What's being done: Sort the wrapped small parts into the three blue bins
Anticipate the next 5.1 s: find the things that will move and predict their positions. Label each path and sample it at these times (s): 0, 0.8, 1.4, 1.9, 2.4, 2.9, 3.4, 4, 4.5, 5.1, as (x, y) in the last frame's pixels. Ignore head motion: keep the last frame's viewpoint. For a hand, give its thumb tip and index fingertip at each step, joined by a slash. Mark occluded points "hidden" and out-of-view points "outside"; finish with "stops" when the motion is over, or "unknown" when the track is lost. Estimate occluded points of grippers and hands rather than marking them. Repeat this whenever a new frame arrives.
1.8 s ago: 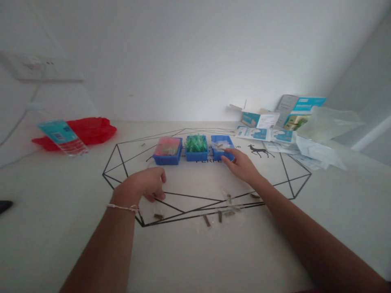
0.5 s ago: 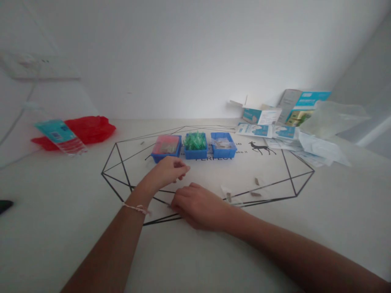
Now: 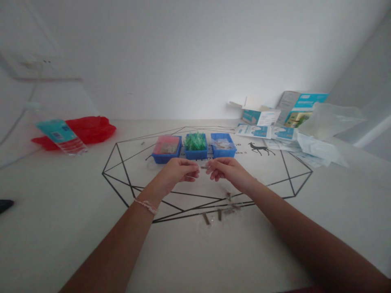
small metal part in clear wrapper: (203, 168) (202, 166) (213, 157) (224, 146) hidden hidden hidden hidden hidden hidden
small metal part in clear wrapper: (206, 219) (206, 219) (206, 219) (205, 218) (207, 185) (206, 166) (203, 168) (205, 164) (223, 145) hidden
small metal part in clear wrapper: (219, 215) (219, 215) (219, 215) (219, 215) (219, 215) (219, 215) (219, 215) (219, 215) (218, 212) (211, 183)
left hand: (204, 168)/(200, 169) (203, 162)/(199, 167) (209, 161)/(204, 164) (200, 231)/(206, 205) (208, 190)/(202, 186) (202, 165)/(199, 169) (204, 166)/(201, 167) (205, 159)/(202, 163) (218, 217)/(217, 200) (213, 182)/(207, 181)
right hand: (206, 164)/(207, 169) (207, 171)/(206, 166) (215, 154)/(217, 155) (228, 147)/(226, 146) (213, 159)/(213, 163) (207, 166)/(208, 170) (207, 171)/(205, 167) (207, 164)/(209, 165) (226, 146)/(226, 146) (213, 156)/(214, 164)

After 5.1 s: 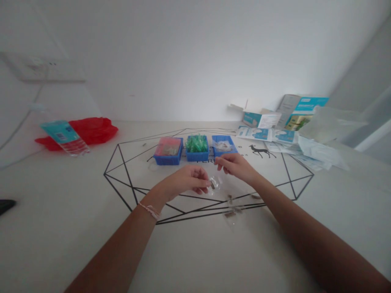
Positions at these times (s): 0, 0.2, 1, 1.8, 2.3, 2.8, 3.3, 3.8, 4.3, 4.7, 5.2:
small metal part in clear wrapper: (213, 185) (208, 174) (196, 182) (206, 172) (205, 163) (225, 147) (223, 147) hidden hidden hidden hidden
small metal part in clear wrapper: (230, 199) (230, 199) (230, 199) (230, 199) (230, 199) (230, 199) (227, 199) (223, 190) (211, 169) stops
left hand: (214, 185)/(208, 183) (209, 169)/(202, 168) (204, 193)/(199, 186) (206, 168)/(204, 173) (204, 168)/(203, 162) (229, 196)/(223, 181) (230, 204)/(230, 199) (223, 190)/(223, 191) (212, 167)/(204, 161) (207, 165)/(203, 164) (209, 169)/(205, 168)
right hand: (214, 158)/(215, 166) (210, 169)/(211, 176) (206, 177)/(209, 181) (208, 167)/(213, 171) (213, 168)/(208, 159) (229, 144)/(229, 144) (228, 152)/(224, 148) (221, 161)/(218, 162) (211, 175)/(212, 179) (214, 167)/(216, 174) (211, 170)/(213, 175)

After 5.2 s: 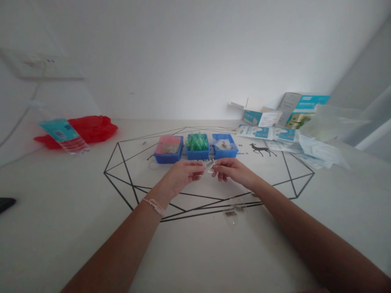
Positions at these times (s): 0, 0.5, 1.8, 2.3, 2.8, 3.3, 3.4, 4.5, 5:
small metal part in clear wrapper: (210, 167) (212, 163) (222, 147) hidden hidden hidden hidden hidden hidden
small metal part in clear wrapper: (231, 213) (231, 213) (231, 202) (211, 166) (209, 166) (208, 165) (209, 164) (223, 146) hidden
small metal part in clear wrapper: (239, 209) (239, 209) (239, 209) (239, 209) (239, 209) (239, 209) (239, 209) (234, 203) (209, 166)
left hand: (210, 168)/(206, 167) (210, 165)/(207, 165) (231, 207)/(228, 201) (213, 167)/(207, 166) (210, 166)/(205, 170) (211, 167)/(206, 165) (210, 161)/(207, 164) (232, 205)/(228, 198) (211, 164)/(204, 162)
right hand: (212, 168)/(214, 173) (212, 165)/(214, 170) (223, 150)/(223, 148) (211, 168)/(214, 170) (211, 165)/(216, 170) (213, 169)/(210, 164) (213, 165)/(212, 164) (219, 156)/(223, 149) (213, 163)/(217, 171)

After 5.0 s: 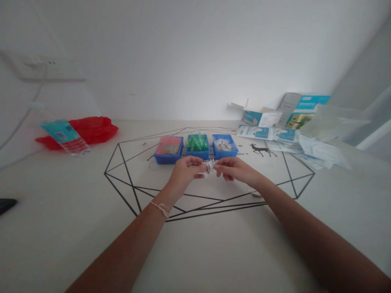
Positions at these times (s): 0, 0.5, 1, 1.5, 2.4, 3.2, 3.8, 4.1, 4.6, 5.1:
small metal part in clear wrapper: (209, 167) (207, 166) (207, 167) (209, 164) (224, 146) hidden hidden hidden hidden hidden
small metal part in clear wrapper: hidden hidden hidden hidden hidden (257, 182) (215, 166) (212, 167) (209, 167) (229, 142)
left hand: (211, 165)/(204, 163) (208, 165)/(202, 161) (206, 162)/(203, 162) (206, 166)/(205, 160) (215, 175)/(213, 176) (215, 181)/(214, 182) (214, 168)/(211, 171) (211, 166)/(208, 167) (210, 170)/(207, 166) (213, 172)/(213, 166)
right hand: (214, 164)/(217, 171) (211, 166)/(214, 171) (215, 160)/(212, 165) (216, 166)/(211, 163) (226, 150)/(225, 152) (255, 186)/(255, 181) (218, 167)/(219, 167) (215, 169)/(218, 170) (216, 167)/(213, 167) (232, 144)/(229, 145)

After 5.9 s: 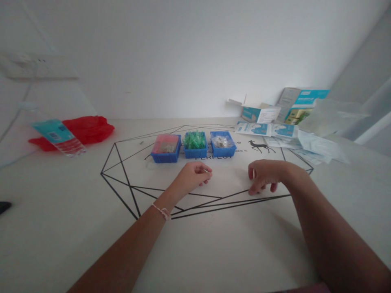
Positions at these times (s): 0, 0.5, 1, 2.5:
small metal part in clear wrapper: (254, 192) (237, 184) (211, 168) (209, 162)
left hand: (212, 175)/(211, 174) (217, 177)/(214, 175) (212, 167)/(210, 170) (206, 159)/(204, 160)
right hand: (248, 196)/(251, 184) (233, 181)/(234, 180) (213, 172)/(215, 173) (212, 163)/(213, 163)

